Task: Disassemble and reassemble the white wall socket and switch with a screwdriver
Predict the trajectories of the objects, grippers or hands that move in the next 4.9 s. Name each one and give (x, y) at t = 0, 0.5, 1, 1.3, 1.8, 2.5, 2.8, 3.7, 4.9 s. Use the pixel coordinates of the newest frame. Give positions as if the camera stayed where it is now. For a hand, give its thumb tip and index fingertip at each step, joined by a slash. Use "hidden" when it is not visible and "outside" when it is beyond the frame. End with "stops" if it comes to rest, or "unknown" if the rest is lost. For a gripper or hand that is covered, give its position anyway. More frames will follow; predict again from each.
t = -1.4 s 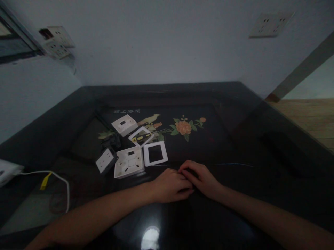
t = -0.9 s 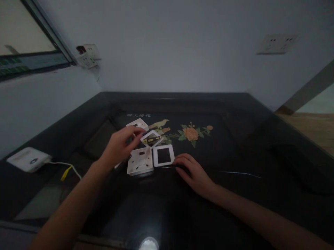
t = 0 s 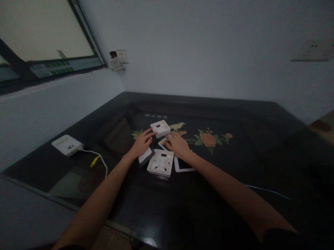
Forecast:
white socket module with dark rim: (145, 156) (166, 165) (194, 170) (194, 172) (188, 169) (188, 169) (188, 169) (183, 159) (189, 187)
white square mounting box: (161, 163) (182, 176) (209, 193) (210, 193) (210, 193) (210, 193) (210, 193) (221, 199) (227, 196)
white square mounting box: (160, 128) (178, 133) (202, 137) stops
dark gray switch module: (154, 143) (172, 150) (196, 154) (195, 154) (186, 151) (190, 152) stops
white square cover frame: (184, 162) (210, 175) (243, 189) (246, 183) stops
white square cover frame: (167, 144) (184, 152) (208, 160) (211, 159) (215, 160) stops
yellow and black screwdriver: (175, 145) (183, 148) (206, 155) (211, 156) (218, 157) stops
left hand: (152, 137)/(157, 134) (169, 144)/(174, 139) (194, 148)/(198, 143) (194, 149)/(199, 143) (180, 140)/(180, 135) (190, 145)/(191, 136) (188, 157)/(191, 151) (186, 171)/(186, 148) (191, 175)/(188, 172)
right hand: (165, 144)/(165, 138) (183, 151)/(183, 144) (208, 157)/(203, 149) (212, 158)/(207, 149) (234, 173)/(225, 166) (238, 178)/(229, 173) (234, 185)/(225, 179) (231, 185)/(224, 183) (235, 222)/(220, 183)

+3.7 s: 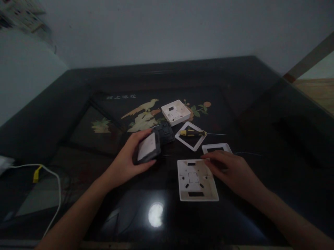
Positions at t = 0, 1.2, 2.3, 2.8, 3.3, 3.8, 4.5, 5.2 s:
white socket module with dark rim: (148, 148) (154, 184) (162, 177) (162, 178) (164, 177) (140, 151) (178, 174) (181, 174)
white square mounting box: (197, 180) (202, 175) (198, 170) (198, 169) (197, 169) (195, 169) (184, 176) (183, 175)
left hand: (155, 160)/(152, 132) (157, 167)/(157, 161) (162, 168)/(165, 156) (156, 164)/(161, 154) (160, 192)/(172, 162) (134, 160)/(146, 133) (181, 192)/(184, 156) (179, 196)/(182, 154)
right hand: (207, 161)/(201, 160) (212, 198)/(196, 162) (203, 197)/(192, 156) (227, 148)/(222, 137) (211, 189)/(198, 156) (211, 185)/(196, 154) (199, 194)/(193, 152) (200, 184)/(192, 162)

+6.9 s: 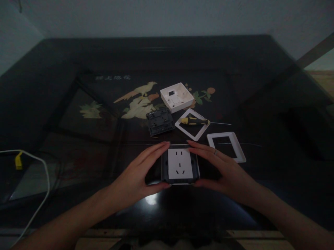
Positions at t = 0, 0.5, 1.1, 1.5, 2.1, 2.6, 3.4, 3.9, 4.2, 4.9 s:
small metal screw: hidden hidden hidden hidden (144, 152) (148, 147) (194, 160) (193, 162) hidden hidden
left hand: (166, 182)/(171, 146) (167, 182)/(171, 146) (166, 182)/(171, 148) (166, 182)/(171, 148) (145, 153)/(146, 150) (145, 147)/(147, 149) (194, 161)/(198, 161) (192, 161)/(196, 161) stops
right hand: (194, 181)/(188, 151) (195, 182)/(189, 150) (196, 182)/(189, 150) (195, 182)/(189, 151) (208, 160)/(203, 147) (211, 155)/(202, 148) (202, 169)/(197, 154) (190, 185)/(188, 146) (190, 183)/(188, 148) (191, 182)/(188, 148)

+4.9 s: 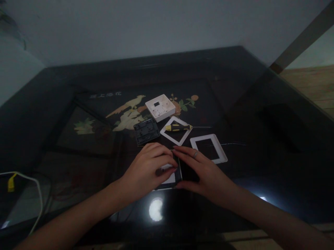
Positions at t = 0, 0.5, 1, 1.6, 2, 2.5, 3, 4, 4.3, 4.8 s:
yellow and black screwdriver: (178, 128) (178, 128) (178, 128) (178, 128) (178, 128) (178, 128) (178, 128) (181, 119) (193, 116) (182, 127)
left hand: (173, 166)/(177, 167) (171, 164)/(175, 167) (172, 165)/(176, 167) (173, 164)/(175, 167) (172, 165)/(173, 169) (171, 176)/(175, 170) (163, 192)/(160, 150) (166, 196)/(160, 147) (164, 190)/(163, 150) (163, 186)/(163, 152)
right hand: (176, 186)/(172, 153) (175, 185)/(171, 152) (175, 186)/(171, 154) (175, 185)/(171, 153) (174, 186)/(172, 153) (175, 185)/(173, 153) (176, 186)/(174, 153) (185, 122)/(172, 115) (188, 125)/(191, 82) (178, 136)/(176, 108)

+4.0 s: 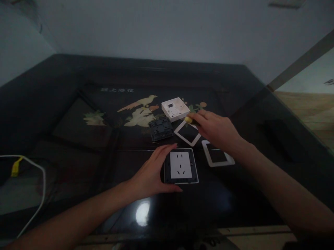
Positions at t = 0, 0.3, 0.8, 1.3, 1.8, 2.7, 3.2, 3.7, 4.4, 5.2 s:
yellow and black screwdriver: (197, 122) (233, 117) (216, 126) (214, 127) (213, 126) (216, 146) (215, 157) (215, 155) (221, 149) (220, 148)
left hand: (180, 191)/(177, 145) (177, 186)/(181, 148) (177, 183)/(181, 149) (178, 183)/(181, 150) (178, 183)/(181, 150) (178, 183)/(181, 150) (177, 183)/(180, 150) (177, 184)/(180, 151) (177, 182)/(181, 150) (178, 181)/(183, 154)
right hand: (200, 125)/(189, 117) (223, 124)/(238, 90) (208, 134)/(213, 109) (205, 135)/(211, 112) (204, 133)/(209, 111) (209, 155)/(206, 144) (208, 158)/(198, 148) (216, 159)/(210, 154) (213, 152)/(204, 143) (210, 152)/(203, 139)

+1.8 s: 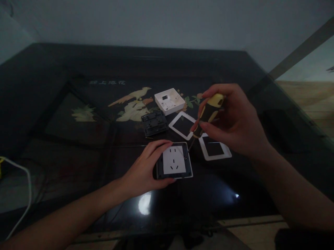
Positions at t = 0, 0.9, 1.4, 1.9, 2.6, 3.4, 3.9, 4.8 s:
yellow and black screwdriver: (206, 118) (208, 140) (207, 153) (205, 151) (213, 143) stops
right hand: (197, 126)/(202, 101) (201, 151)/(195, 139) (200, 154)/(187, 143) (208, 155)/(199, 151) (205, 147)/(194, 138) (201, 148)/(193, 133) (201, 146)/(194, 134) (201, 144)/(192, 131)

